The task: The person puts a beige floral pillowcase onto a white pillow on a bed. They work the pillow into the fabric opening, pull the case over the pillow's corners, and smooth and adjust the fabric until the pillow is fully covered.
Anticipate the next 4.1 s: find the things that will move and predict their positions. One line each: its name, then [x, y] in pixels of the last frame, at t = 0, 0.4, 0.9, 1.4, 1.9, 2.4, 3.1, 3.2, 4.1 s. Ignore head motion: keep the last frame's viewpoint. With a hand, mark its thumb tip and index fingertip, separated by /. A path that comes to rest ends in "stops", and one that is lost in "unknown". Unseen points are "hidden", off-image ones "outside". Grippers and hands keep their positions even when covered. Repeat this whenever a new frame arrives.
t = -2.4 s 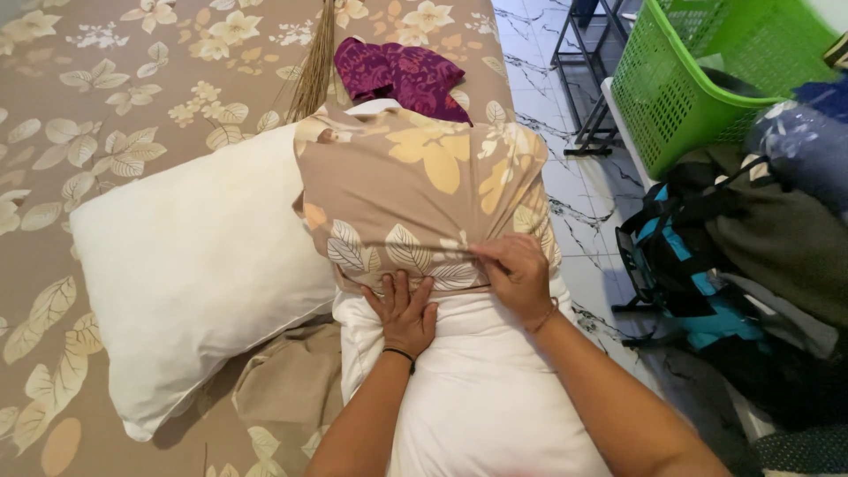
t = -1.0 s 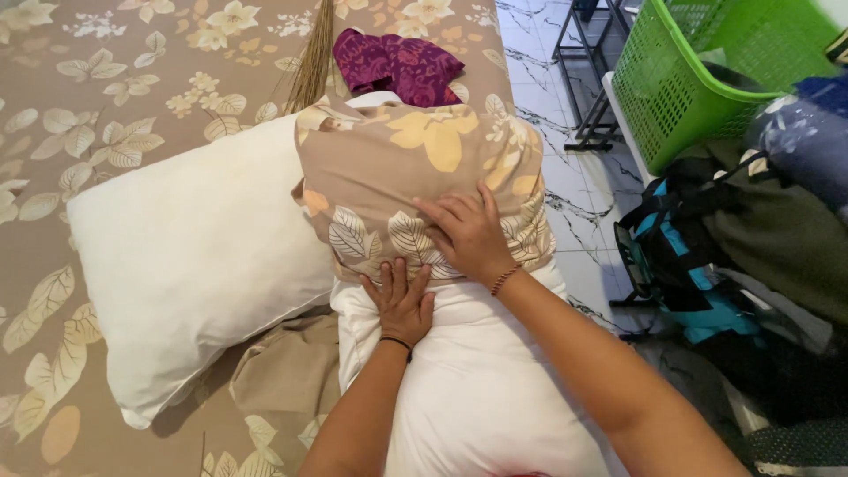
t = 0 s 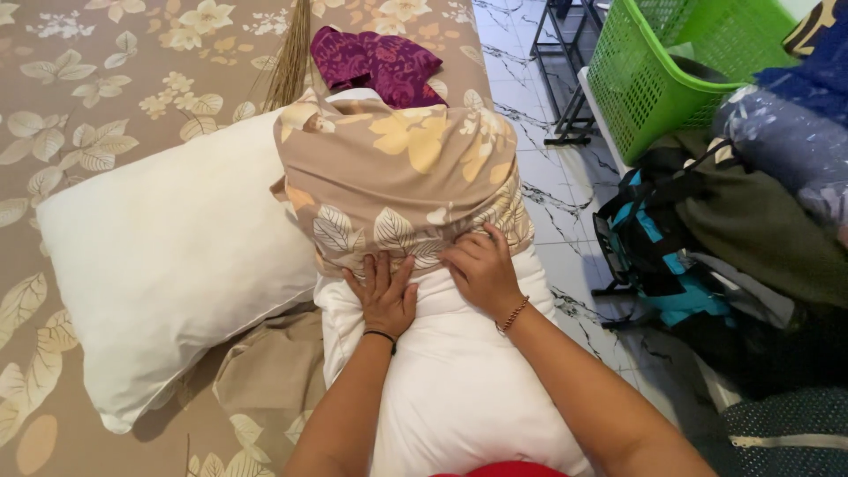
beige floral pillowcase: [400, 183] [407, 194] [421, 202] [414, 199] [405, 199] [418, 201] [412, 186] [411, 152] [361, 284]
white pillow: [444, 351] [446, 368] [457, 388] [470, 385] [473, 358] [465, 339] [510, 369] [539, 355] [551, 428]
left hand: [415, 283]/[411, 258] [413, 296]/[411, 278] [408, 306]/[417, 290] [435, 323]/[425, 317] [417, 320]/[411, 307] [414, 314]/[412, 300] [406, 307]/[396, 321] [410, 296]/[401, 309] [336, 431]/[331, 419]
right hand: [447, 264]/[443, 259] [452, 301]/[451, 301] [479, 338]/[470, 314] [502, 333]/[497, 310] [517, 262]/[505, 235] [527, 275]/[522, 273] [619, 351]/[606, 331] [675, 375]/[663, 341] outside

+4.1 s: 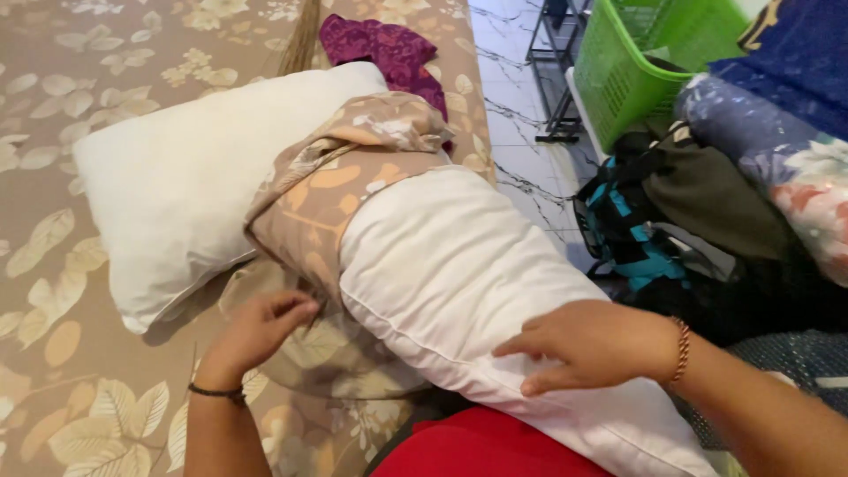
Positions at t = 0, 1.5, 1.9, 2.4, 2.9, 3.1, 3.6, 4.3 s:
beige floral pillowcase: [338, 179] [378, 200] [339, 173] [312, 181] [305, 180] [309, 184] [314, 201] [304, 199]
white pillow: [484, 291] [511, 293] [513, 293] [520, 308] [517, 306] [521, 311] [529, 318] [518, 326]
left hand: [314, 315]/[311, 312] [404, 142]/[404, 115] [186, 37]/[148, 31] [452, 179]/[449, 182] [441, 179]/[439, 182] [442, 182]/[439, 187] [470, 218]/[470, 220] [465, 226]/[456, 226]
right hand: [529, 398]/[497, 358] [422, 313]/[415, 267] [419, 312]/[413, 268] [430, 316]/[419, 273] [428, 320]/[417, 281] [434, 324]/[421, 284] [430, 347]/[415, 318] [621, 382]/[642, 336]

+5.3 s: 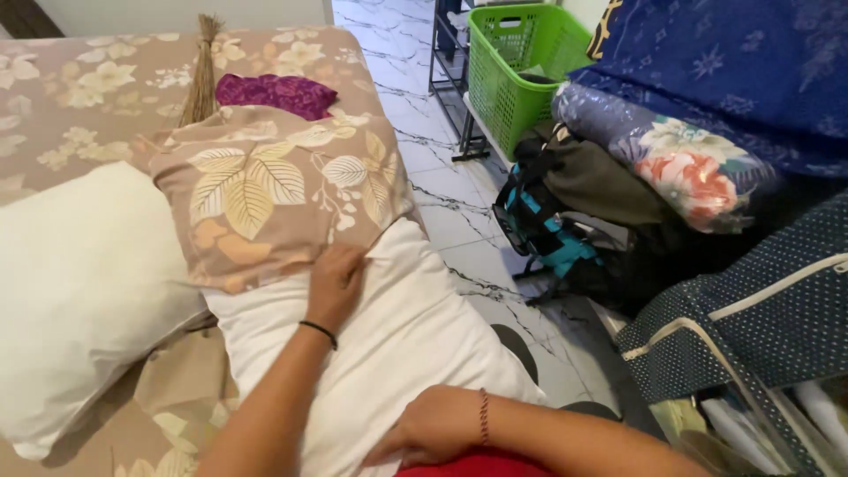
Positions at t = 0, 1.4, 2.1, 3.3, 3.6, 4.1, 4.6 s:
white pillow: [378, 344] [375, 322] [358, 329] [355, 347] [349, 337] [345, 306] [350, 311]
left hand: [366, 262]/[364, 258] [368, 295]/[364, 270] [353, 276]/[344, 250] [262, 326]/[263, 315] [278, 260]/[257, 242] [303, 275]/[264, 250] [327, 278]/[275, 251]
right hand: [409, 467]/[367, 463] [395, 239]/[390, 240] [373, 295]/[375, 244] [381, 290]/[387, 244] [379, 290]/[386, 242] [334, 228]/[312, 204] [341, 250]/[316, 214]

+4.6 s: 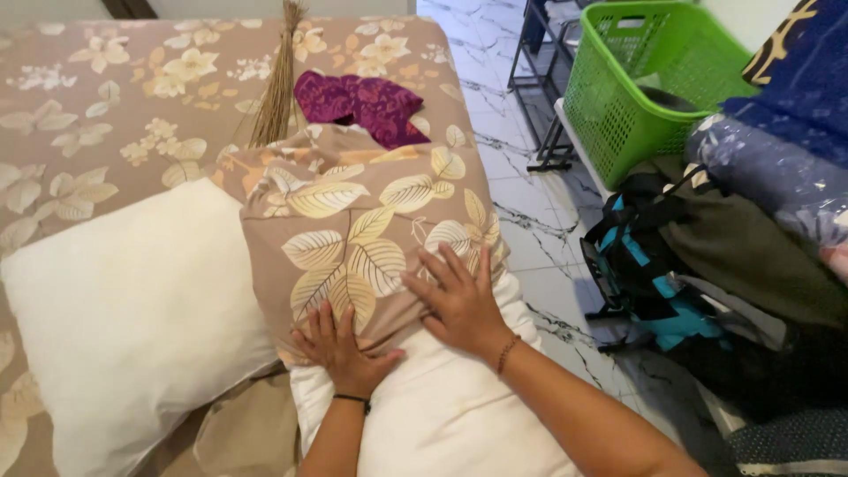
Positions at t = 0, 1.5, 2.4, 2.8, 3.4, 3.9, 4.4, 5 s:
white pillow: [431, 397] [442, 420] [433, 405] [436, 405] [431, 398] [440, 409] [438, 417] [436, 421]
left hand: [404, 344]/[350, 305] [403, 350]/[358, 313] [405, 349]/[365, 312] [406, 349]/[365, 312] [402, 347]/[363, 311] stops
right hand: [425, 317]/[404, 276] [513, 296]/[505, 284] [442, 240]/[440, 238] [441, 251]/[439, 237] [393, 280]/[383, 268] [472, 233]/[466, 225] [495, 283]/[489, 275] [489, 336]/[479, 328]

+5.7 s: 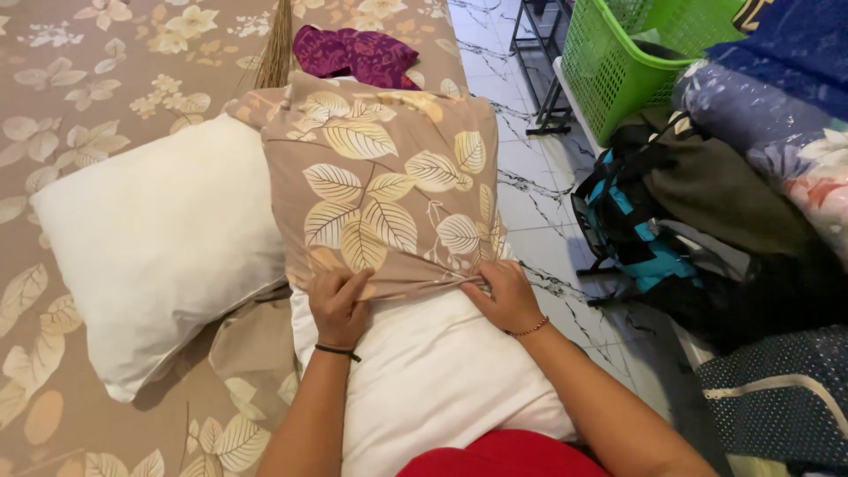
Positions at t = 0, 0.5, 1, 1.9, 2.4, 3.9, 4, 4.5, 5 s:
beige floral pillowcase: [382, 192] [388, 201] [387, 184] [392, 188] [390, 146] [457, 136] [447, 136] [362, 72] [401, 156]
white pillow: [431, 364] [435, 378] [447, 339] [447, 347] [484, 345] [501, 351] [492, 343] [516, 310] [458, 335]
left hand: [360, 295]/[369, 269] [389, 314]/[387, 283] [374, 240]/[352, 213] [370, 239]/[353, 212] [336, 262]/[313, 235] [486, 264]/[476, 234] [464, 261]/[461, 236] [384, 211]/[369, 203] [364, 242]/[359, 234]
right hand: [464, 287]/[479, 284] [468, 308]/[484, 293] [518, 266]/[510, 236] [542, 305]/[534, 297] [615, 360]/[587, 360] [541, 280]/[533, 265] [532, 279]/[528, 269] [633, 252]/[623, 278] [550, 328]/[560, 343]

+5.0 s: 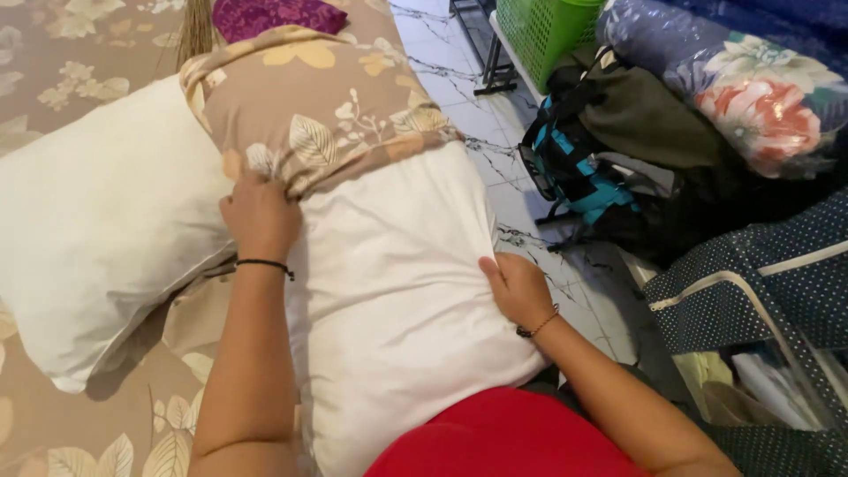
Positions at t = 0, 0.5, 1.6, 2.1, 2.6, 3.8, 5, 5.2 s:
beige floral pillowcase: [315, 113] [314, 124] [345, 157] [350, 137] [349, 136] [346, 150] [348, 158] [348, 159]
white pillow: [398, 285] [405, 289] [408, 315] [403, 298] [426, 284] [403, 296] [418, 293] [419, 295]
left hand: [292, 206]/[286, 199] [379, 208]/[382, 201] [341, 276]/[342, 262] [349, 219]/[305, 180] [351, 224]/[309, 201] [343, 231]/[307, 210] stops
right hand: [482, 263]/[496, 278] [491, 272]/[505, 287] [462, 257]/[454, 241] [438, 295]/[447, 294] [446, 176]/[443, 147] [383, 148]/[383, 149] [448, 126]/[446, 124] [457, 148]/[455, 145]

